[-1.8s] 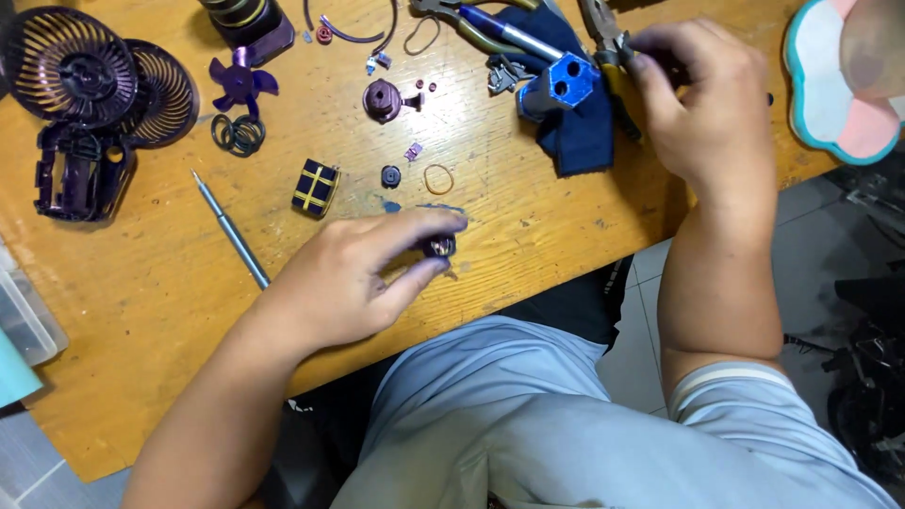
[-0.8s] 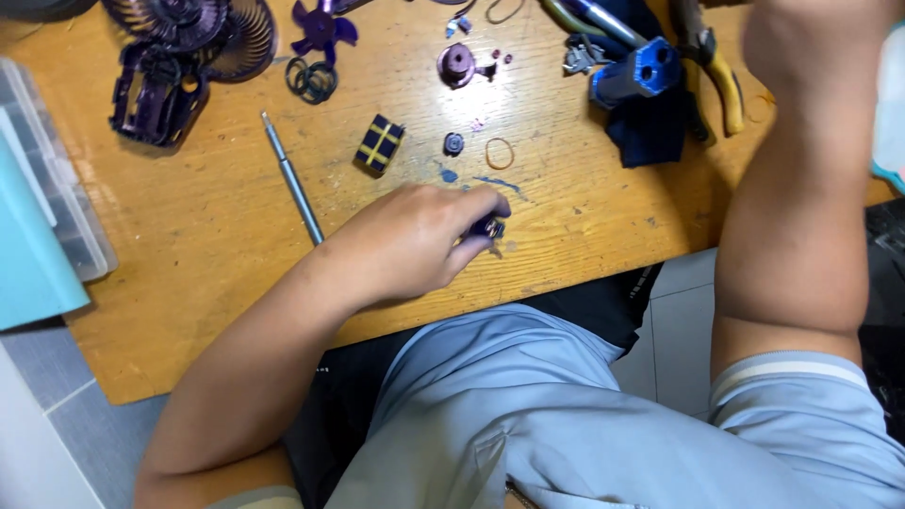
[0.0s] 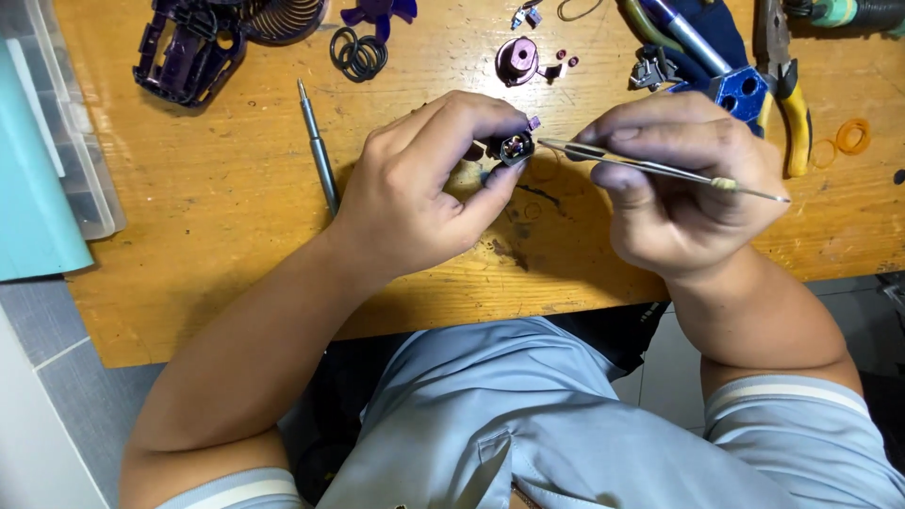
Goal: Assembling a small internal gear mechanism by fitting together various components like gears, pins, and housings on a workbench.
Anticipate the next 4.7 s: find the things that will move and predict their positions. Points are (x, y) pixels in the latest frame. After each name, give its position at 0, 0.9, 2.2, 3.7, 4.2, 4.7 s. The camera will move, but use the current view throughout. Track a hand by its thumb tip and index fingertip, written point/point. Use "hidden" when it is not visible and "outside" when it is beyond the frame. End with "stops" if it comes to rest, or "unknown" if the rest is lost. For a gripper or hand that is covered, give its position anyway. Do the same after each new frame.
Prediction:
small blue motor body: (512, 147) (518, 159) (469, 91) (506, 131) (517, 155) (519, 161)
metal tweezers: (662, 168) (652, 192) (642, 136) (579, 150) stops
black motor end cap: (498, 144) (498, 144) (498, 144) (575, 123) (551, 152) (547, 157)
left hand: (513, 153)/(513, 124) (517, 159)/(507, 148) (479, 106)/(461, 81) (528, 143)/(499, 114) (533, 156)/(523, 128) (533, 161)/(523, 137)
right hand: (606, 162)/(628, 142) (594, 177)/(616, 162) (599, 125)/(603, 107) (572, 138)/(643, 82) (567, 175)/(655, 118) (552, 181)/(636, 129)

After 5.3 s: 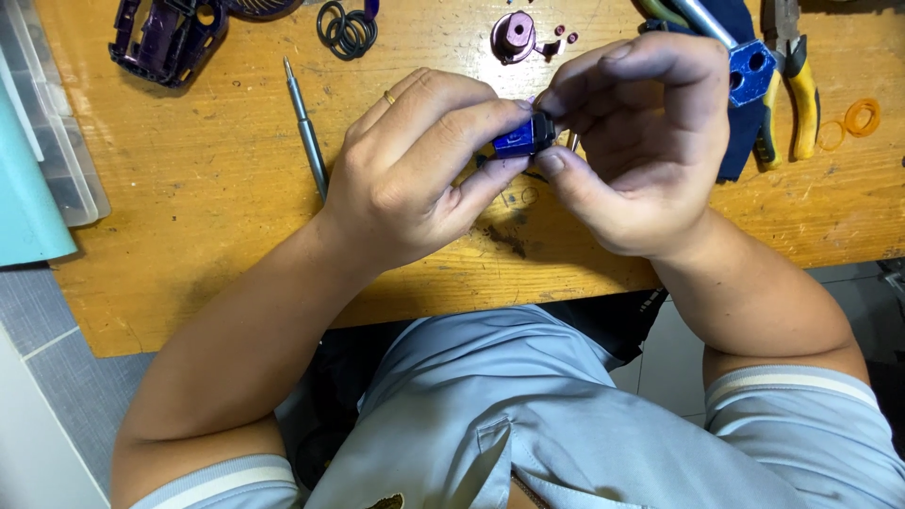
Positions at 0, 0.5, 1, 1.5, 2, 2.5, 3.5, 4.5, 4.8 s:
small blue motor body: (515, 137) (505, 119) (509, 182) (503, 186) (494, 192) stops
black motor end cap: (543, 130) (649, 47) (671, 18) (543, 69) (514, 98) (443, 38) (486, 96) (517, 132) (516, 140)
tiny blue brush clip: hidden hidden hidden hidden hidden hidden (544, 65) (554, 130) (540, 149)
left hand: (527, 141)/(520, 108) (522, 125)/(520, 90) (498, 180)/(488, 176) (496, 183)/(485, 173) (513, 112)/(525, 66) (464, 60)/(455, 52) (497, 125)/(502, 58) (520, 174)/(503, 112) (522, 181)/(506, 119)
right hand: (548, 158)/(620, 74) (660, 58)/outside (691, 37)/(694, 8) (539, 74)/(550, 68) (510, 94)/(542, 59) unknown

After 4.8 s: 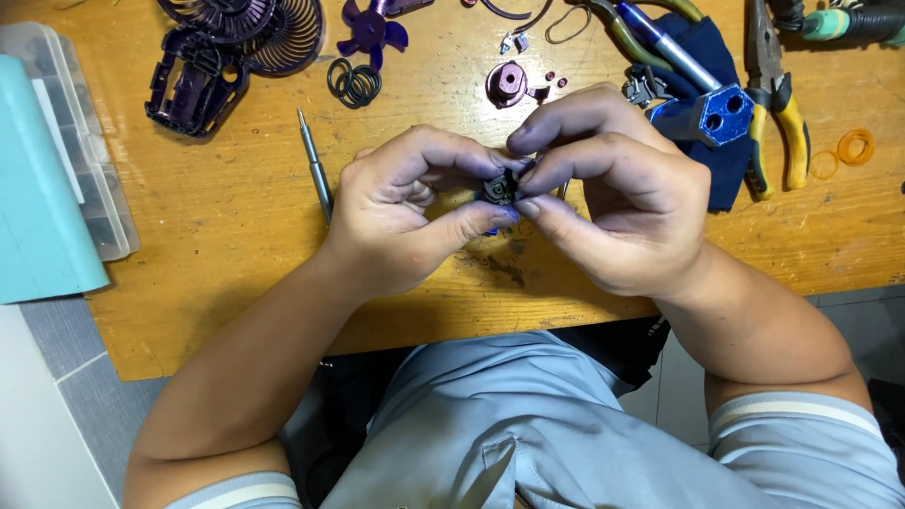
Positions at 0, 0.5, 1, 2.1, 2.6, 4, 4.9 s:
black motor end cap: (499, 187) (497, 190) (501, 192) (489, 164) (501, 176) (494, 166) (496, 194)
tiny blue brush clip: (520, 195) (525, 188) hidden (523, 173) (517, 174) hidden (503, 196)
left hand: (508, 222)/(490, 168) (509, 219)/(493, 171) (501, 201)/(513, 178) (491, 183)/(511, 134) (498, 187)/(510, 150) (492, 171)/(496, 147) (501, 199)/(501, 173)
right hand: (526, 195)/(530, 181) (527, 195)/(533, 177) (528, 194)/(520, 183) (524, 177)/(540, 168) (519, 185)/(534, 171) (506, 184)/(508, 157) (509, 213)/(515, 188)

